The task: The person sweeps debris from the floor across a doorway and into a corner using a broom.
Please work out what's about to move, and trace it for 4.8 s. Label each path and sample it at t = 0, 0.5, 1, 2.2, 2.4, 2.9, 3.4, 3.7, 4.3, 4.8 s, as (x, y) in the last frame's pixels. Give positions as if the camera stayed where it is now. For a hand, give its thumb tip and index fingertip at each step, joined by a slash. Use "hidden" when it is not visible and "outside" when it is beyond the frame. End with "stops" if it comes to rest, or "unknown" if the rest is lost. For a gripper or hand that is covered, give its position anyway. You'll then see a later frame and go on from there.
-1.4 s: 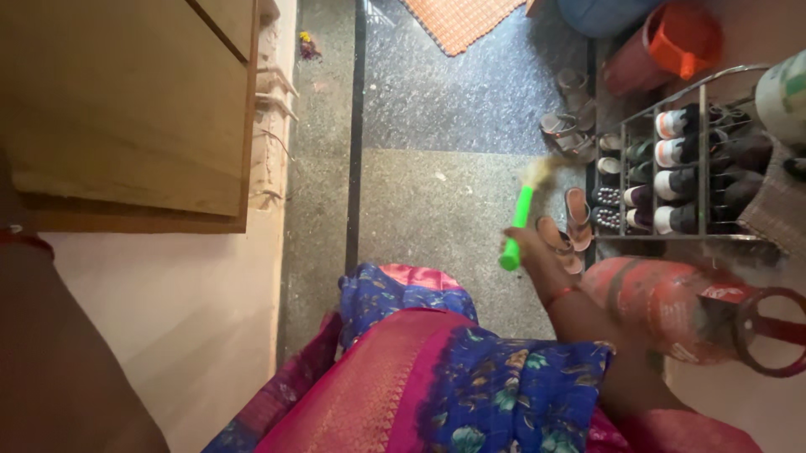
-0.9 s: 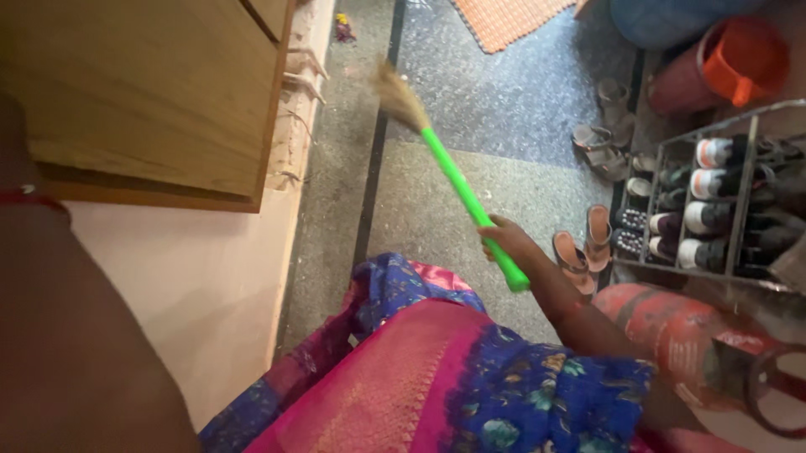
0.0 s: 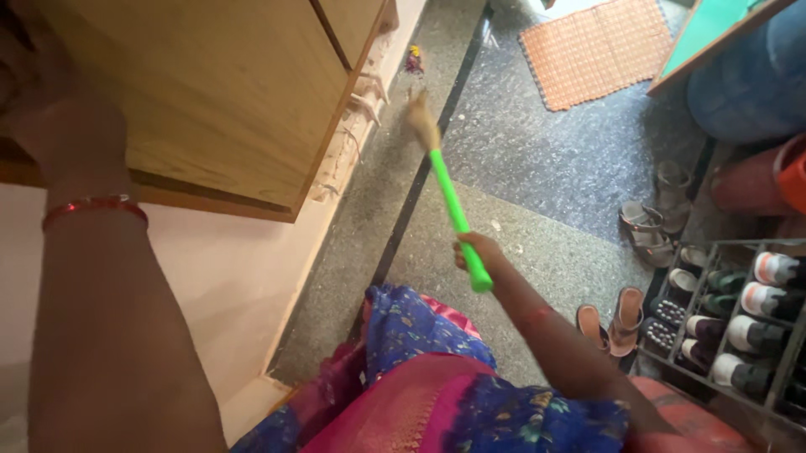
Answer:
grass broom with green handle: (447, 189) (484, 285) (473, 158) (629, 297) (581, 236) (625, 164) (591, 182) (663, 148) (782, 201) (745, 138)
left hand: (80, 93)/(19, 22) (59, 78)/(29, 7) (80, 82)/outside (423, 70)/(431, 56) (461, 86)/(471, 69) (518, 102)/(531, 81) (558, 114)/(571, 89) (577, 108)/(590, 82) (607, 103)/(620, 75) (600, 109)/(609, 80)
right hand: (458, 241)/(458, 244) (551, 347)/(540, 313) (498, 235)/(500, 202) (597, 317)/(597, 322) (547, 266)/(548, 267) (605, 243)/(605, 242) (589, 244)/(584, 244) (651, 205)/(644, 209) (779, 183)/(772, 187) (734, 146)/(725, 153)

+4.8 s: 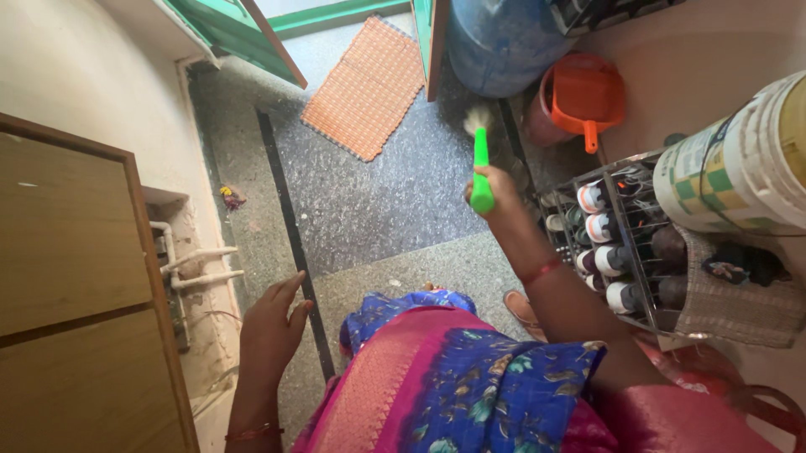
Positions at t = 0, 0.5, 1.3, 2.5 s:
grass broom with green handle: (481, 156) (496, 174) (483, 152) (469, 198)
left hand: (309, 303)/(301, 272) (313, 305)/(304, 275) (335, 301)/(328, 271) (305, 315)/(296, 288)
right hand: (478, 167)/(478, 173) (474, 190)/(479, 187) (480, 189)/(484, 180) (480, 249)/(484, 242)

